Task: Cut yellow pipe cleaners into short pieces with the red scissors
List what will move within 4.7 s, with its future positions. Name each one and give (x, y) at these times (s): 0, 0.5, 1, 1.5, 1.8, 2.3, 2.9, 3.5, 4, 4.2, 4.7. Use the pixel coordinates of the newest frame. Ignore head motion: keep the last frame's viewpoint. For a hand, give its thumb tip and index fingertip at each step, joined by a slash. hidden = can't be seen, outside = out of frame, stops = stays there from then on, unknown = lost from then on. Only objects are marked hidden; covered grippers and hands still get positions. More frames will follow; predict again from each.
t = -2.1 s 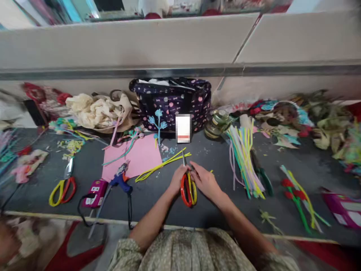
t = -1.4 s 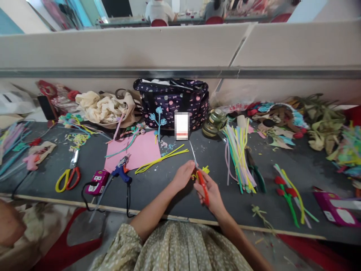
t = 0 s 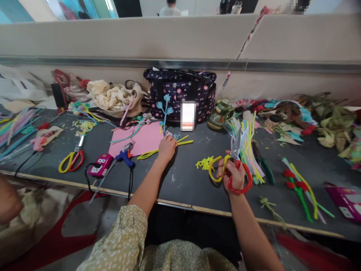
scissors with red and yellow handles: (233, 160) (229, 158) (228, 156) (226, 167) (220, 179) (214, 177) (213, 178) (211, 174) stops
yellow pipe cleaner: (167, 149) (167, 151) (169, 151) (170, 154) (171, 158) (172, 161) (173, 160) (173, 160) (173, 160) (173, 160) (172, 164)
left hand: (176, 144)/(176, 144) (177, 146)/(179, 146) (178, 145)/(182, 145) (185, 148)/(183, 150) (186, 150)/(184, 152) (189, 153)/(187, 155) (190, 153)/(189, 155) (191, 154)/(191, 156) (191, 155)/(191, 157) (192, 156)/(192, 158) (194, 157)/(195, 158)
right hand: (229, 163)/(227, 153) (223, 159)/(220, 148) (222, 158)/(219, 147) (221, 168)/(217, 160) (217, 181)/(213, 172) (210, 179)/(210, 182) (208, 180)/(210, 185) (206, 176)/(210, 182) stops

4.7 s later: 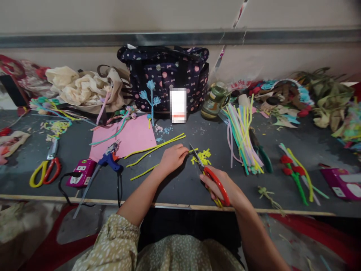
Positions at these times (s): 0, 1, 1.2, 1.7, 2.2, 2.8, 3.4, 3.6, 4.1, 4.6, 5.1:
scissors with red and yellow handles: (206, 173) (205, 173) (206, 173) (207, 174) (209, 174) (219, 168) (230, 160) (230, 150) (213, 151) (204, 158) (206, 157)
yellow pipe cleaner: (164, 163) (164, 163) (164, 163) (164, 164) (158, 164) (158, 163) (158, 163) (158, 163) (157, 163) (156, 165) (160, 158)
pile of short yellow pipe cleaner pieces: (202, 157) (202, 157) (202, 157) (202, 157) (202, 157) (204, 157) (204, 152) (204, 150) (204, 146) stops
left hand: (188, 153)/(189, 154) (188, 152)/(188, 155) (188, 152)/(188, 155) (188, 152)/(186, 155) (184, 149)/(183, 151) (201, 150)/(207, 144) (210, 164)/(216, 156) (212, 154)/(217, 152) (185, 145)/(186, 144) (182, 151)/(181, 153) (186, 145)/(186, 145)
right hand: (201, 175)/(206, 182) (200, 176)/(198, 174) (201, 175)/(198, 174) (201, 175)/(198, 173) (205, 175)/(202, 175) (214, 169)/(211, 168) (224, 161)/(217, 156) (223, 151)/(218, 148) (209, 153)/(204, 149) (201, 159)/(197, 158) (203, 159)/(197, 154)

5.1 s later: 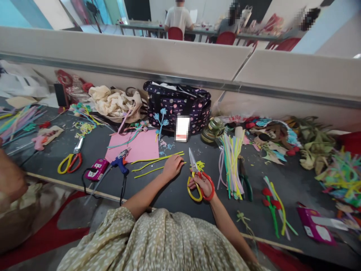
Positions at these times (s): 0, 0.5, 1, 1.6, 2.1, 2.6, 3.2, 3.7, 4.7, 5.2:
scissors with red and yellow handles: (197, 175) (200, 178) (198, 179) (197, 179) (196, 180) (197, 181) (197, 180) (196, 180) (206, 182) (204, 182)
yellow pipe cleaner: (160, 168) (161, 168) (164, 170) (164, 171) (165, 174) (165, 175) (165, 176) (164, 176) (168, 173) (166, 176)
left hand: (184, 162)/(183, 161) (179, 163)/(178, 165) (182, 162)/(183, 164) (184, 164)/(186, 165) (185, 165)/(187, 166) (186, 167)/(188, 168) (185, 167)/(187, 168) (184, 167)/(186, 168) (190, 165)/(192, 166) (181, 171)/(178, 169)
right hand: (194, 177)/(191, 171) (195, 177)/(193, 172) (193, 179)/(192, 179) (192, 181)/(192, 182) (191, 181)/(191, 181) (191, 183)/(192, 186) (191, 181)/(193, 187) (190, 181)/(191, 185) (199, 182)/(199, 178) (198, 183)/(197, 179)

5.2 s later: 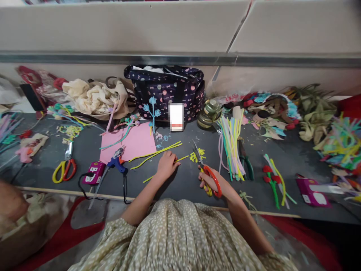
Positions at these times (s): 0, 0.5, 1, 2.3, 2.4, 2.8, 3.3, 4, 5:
scissors with red and yellow handles: (205, 170) (203, 173) (201, 174) (200, 172) (200, 172) (199, 172) (199, 171) (199, 171) (213, 170)
yellow pipe cleaner: (166, 169) (168, 166) (169, 166) (169, 167) (169, 167) (169, 168) (169, 167) (169, 167) (181, 155)
left hand: (180, 163)/(177, 161) (179, 158)/(178, 159) (183, 159)/(181, 160) (184, 159)/(184, 161) (184, 159)/(184, 161) (183, 159)/(183, 161) (183, 158)/(183, 160) (183, 158)/(182, 160) (194, 148)/(194, 150)
right hand: (199, 172)/(197, 168) (198, 176)/(197, 177) (196, 178)/(197, 179) (196, 176)/(197, 178) (196, 176)/(197, 178) (195, 175)/(194, 175) (196, 175)/(193, 173) (196, 175)/(194, 174) (206, 173)/(205, 165)

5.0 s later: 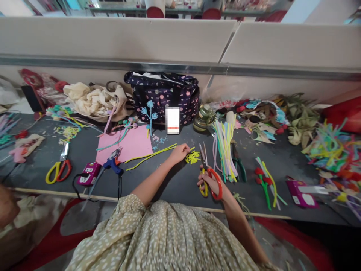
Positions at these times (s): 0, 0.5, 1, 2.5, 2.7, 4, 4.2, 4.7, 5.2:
scissors with red and yellow handles: (207, 172) (203, 174) (199, 176) (196, 176) (196, 175) (195, 175) (194, 174) (199, 172) (200, 177)
yellow pipe cleaner: (177, 157) (167, 163) (164, 166) (170, 167) (170, 167) (170, 163) (166, 167) stops
left hand: (190, 150)/(190, 152) (180, 153)/(181, 156) (174, 156)/(176, 156) (183, 159)/(184, 161) (184, 159)/(184, 161) (177, 163)/(175, 163) (176, 163)/(176, 163) (176, 155)/(176, 156) (176, 142)/(174, 144)
right hand: (200, 174)/(200, 167) (198, 178)/(197, 169) (195, 179)/(194, 173) (192, 180)/(194, 180) (192, 180)/(193, 180) (192, 178)/(190, 174) (191, 177)/(189, 174) (195, 176)/(192, 171) (196, 178)/(192, 174)

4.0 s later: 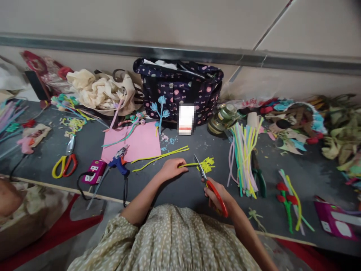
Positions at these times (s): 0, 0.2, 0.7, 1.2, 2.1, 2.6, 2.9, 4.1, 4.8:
scissors with red and yellow handles: (207, 184) (206, 182) (212, 181) (213, 186) (230, 184) (231, 185) (231, 185) (213, 190) (214, 189)
yellow pipe cleaner: (179, 167) (175, 171) (175, 171) (175, 171) hidden hidden hidden (184, 172) (185, 173)
left hand: (188, 169)/(186, 168) (187, 169)/(186, 168) (188, 160)/(187, 160) (187, 143)/(185, 145) (199, 169)/(201, 164) (205, 161)/(210, 159) (206, 162)/(212, 162) (195, 170)/(194, 170) (198, 172)/(197, 173)
right hand: (204, 187)/(201, 180) (203, 186)/(200, 181) (207, 186)/(204, 178) (208, 188)/(204, 181) (225, 188)/(223, 172) (225, 189)/(222, 172) (224, 189)/(222, 172) (209, 195)/(207, 193) (209, 192)/(208, 193)

